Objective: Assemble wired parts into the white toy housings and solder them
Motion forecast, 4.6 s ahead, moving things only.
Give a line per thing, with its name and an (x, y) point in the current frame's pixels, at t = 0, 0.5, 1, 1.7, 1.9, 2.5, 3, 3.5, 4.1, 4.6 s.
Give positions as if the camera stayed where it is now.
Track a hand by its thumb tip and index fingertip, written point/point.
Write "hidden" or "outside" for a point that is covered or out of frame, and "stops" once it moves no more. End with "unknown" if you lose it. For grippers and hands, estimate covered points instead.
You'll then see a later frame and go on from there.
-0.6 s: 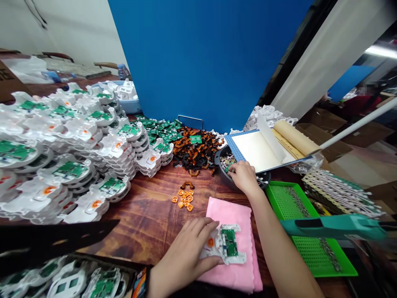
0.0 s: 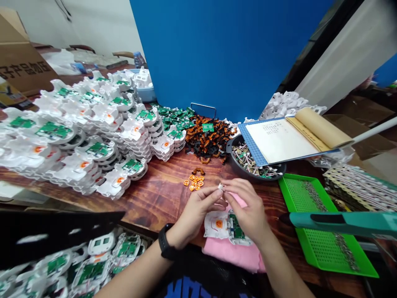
small circuit board with wires: (221, 189) (230, 198) (242, 199) (233, 187) (231, 188) (234, 191) (232, 193) (234, 194) (237, 194) (240, 196)
black and orange plastic bracket: (198, 171) (198, 171) (198, 172) (226, 190) (225, 193) (228, 195) (227, 195) (229, 197) stops
left hand: (224, 192)/(227, 191) (228, 202)/(232, 196) (199, 171)/(199, 169) (232, 190)/(224, 189) (231, 192)/(222, 190) (233, 194)/(224, 193) (232, 198)/(231, 191) (234, 201)/(233, 191) (238, 198)/(237, 190) (237, 195)/(237, 192)
right hand: (229, 192)/(224, 188) (238, 195)/(237, 194) (247, 196)/(250, 197) (237, 190)/(236, 187) (237, 192)/(238, 189) (239, 194)/(240, 190) (239, 197)/(240, 191) (238, 194)/(235, 189) (242, 194)/(240, 188) (243, 205)/(242, 202)

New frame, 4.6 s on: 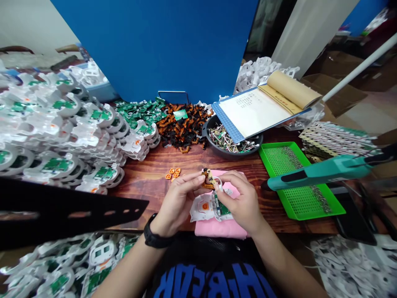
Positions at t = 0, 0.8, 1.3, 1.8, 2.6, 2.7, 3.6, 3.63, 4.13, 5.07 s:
white toy housing with green circuit board: (212, 206) (212, 206) (216, 196) (215, 193) (216, 188) (216, 188) (214, 184) (214, 184) (218, 188) (222, 189)
small circuit board with wires: (212, 180) (211, 186) (249, 178) (212, 199) (215, 197) (216, 197) (215, 193) (215, 193) (217, 197) (220, 200)
black and orange plastic bracket: (207, 180) (208, 194) (244, 183) (210, 204) (215, 204) (215, 204) (214, 199) (214, 199) (215, 203) (218, 205)
left hand: (208, 180)/(209, 176) (212, 196)/(214, 198) (211, 214)/(211, 192) (208, 205)/(205, 189) (209, 196)/(209, 196) (211, 197)/(210, 196) (208, 195)/(208, 194) (208, 195)/(208, 194) (211, 197)/(210, 196) (213, 201)/(213, 198)
right hand: (217, 187)/(215, 185) (222, 192)/(217, 191) (256, 192)/(252, 184) (224, 208)/(216, 205) (220, 200)/(221, 195) (221, 200)/(220, 199) (215, 198)/(217, 195) (215, 198)/(217, 195) (231, 190)/(226, 184) (225, 190)/(220, 188)

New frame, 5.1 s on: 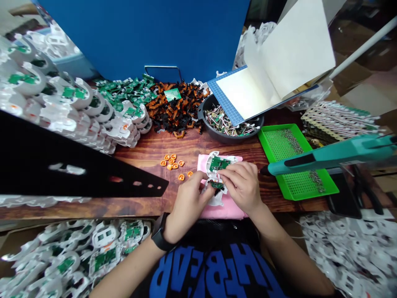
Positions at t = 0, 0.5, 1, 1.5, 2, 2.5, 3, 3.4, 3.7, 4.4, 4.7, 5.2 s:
white toy housing with green circuit board: (218, 174) (214, 176) (221, 181) (217, 178) (220, 177) (229, 174) (231, 179) stops
small circuit board with wires: (216, 185) (216, 190) (216, 196) (217, 187) (216, 187) (221, 178) (221, 179) stops
black and orange plastic bracket: (215, 190) (215, 191) (216, 192) (216, 193) (215, 193) (216, 181) (216, 181) (217, 180) (216, 180) (217, 182) stops
teal electric screwdriver: (329, 156) (329, 156) (329, 156) (329, 156) (329, 156) (329, 156) outside (371, 107) (368, 111) (391, 115) (357, 127) (304, 134)
left hand: (209, 186)/(209, 184) (218, 201)/(216, 189) (215, 198)/(212, 191) (213, 181)/(209, 166) (213, 178)/(208, 165) (223, 183)/(224, 160) (229, 188)/(225, 169) (228, 187)/(225, 168) (228, 186)/(225, 167) (229, 186)/(229, 169) stops

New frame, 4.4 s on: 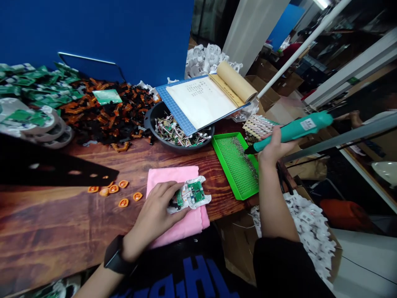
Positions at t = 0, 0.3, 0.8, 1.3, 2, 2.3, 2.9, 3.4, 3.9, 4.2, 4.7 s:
teal electric screwdriver: (290, 132) (273, 146) (241, 152) (238, 151) (228, 157) (297, 135) (284, 136) (283, 136) (286, 138) (285, 140) (281, 137)
right hand: (279, 126)/(288, 130) (258, 141)/(268, 135) (221, 151)/(234, 140) (219, 151)/(233, 139) (208, 159)/(219, 149) (289, 129)/(293, 132) (277, 131)/(286, 133) (277, 130)/(287, 131) (280, 130)/(296, 134) (277, 131)/(296, 137) (267, 131)/(268, 133)

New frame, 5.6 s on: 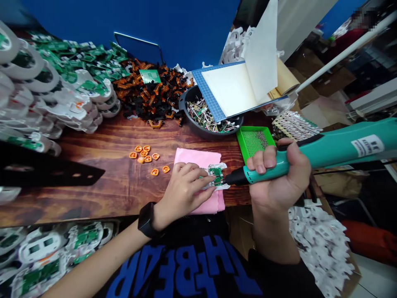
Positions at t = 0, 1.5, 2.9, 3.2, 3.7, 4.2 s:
teal electric screwdriver: (323, 151) (296, 160) (350, 177) (338, 173) (344, 179) (330, 136)
left hand: (214, 187)/(216, 180) (211, 188)/(211, 168) (202, 188)/(204, 169) (203, 188)/(204, 169) (204, 187)/(205, 169) (205, 182)/(206, 164)
right hand: (293, 144)/(283, 147) (258, 155)/(258, 154) (315, 166)/(309, 164) (310, 159)/(309, 160) (312, 169)/(306, 166) (311, 128)/(307, 131)

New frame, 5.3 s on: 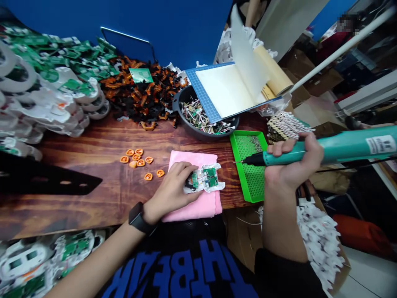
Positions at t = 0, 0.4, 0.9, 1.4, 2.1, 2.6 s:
teal electric screwdriver: (332, 149) (268, 141) (246, 144) (328, 137) (315, 136) (315, 137)
right hand: (311, 136)/(300, 137) (234, 139)/(233, 141) (205, 148)/(212, 146) (289, 129)/(281, 130) (297, 129)/(297, 133) (297, 128)/(296, 132)

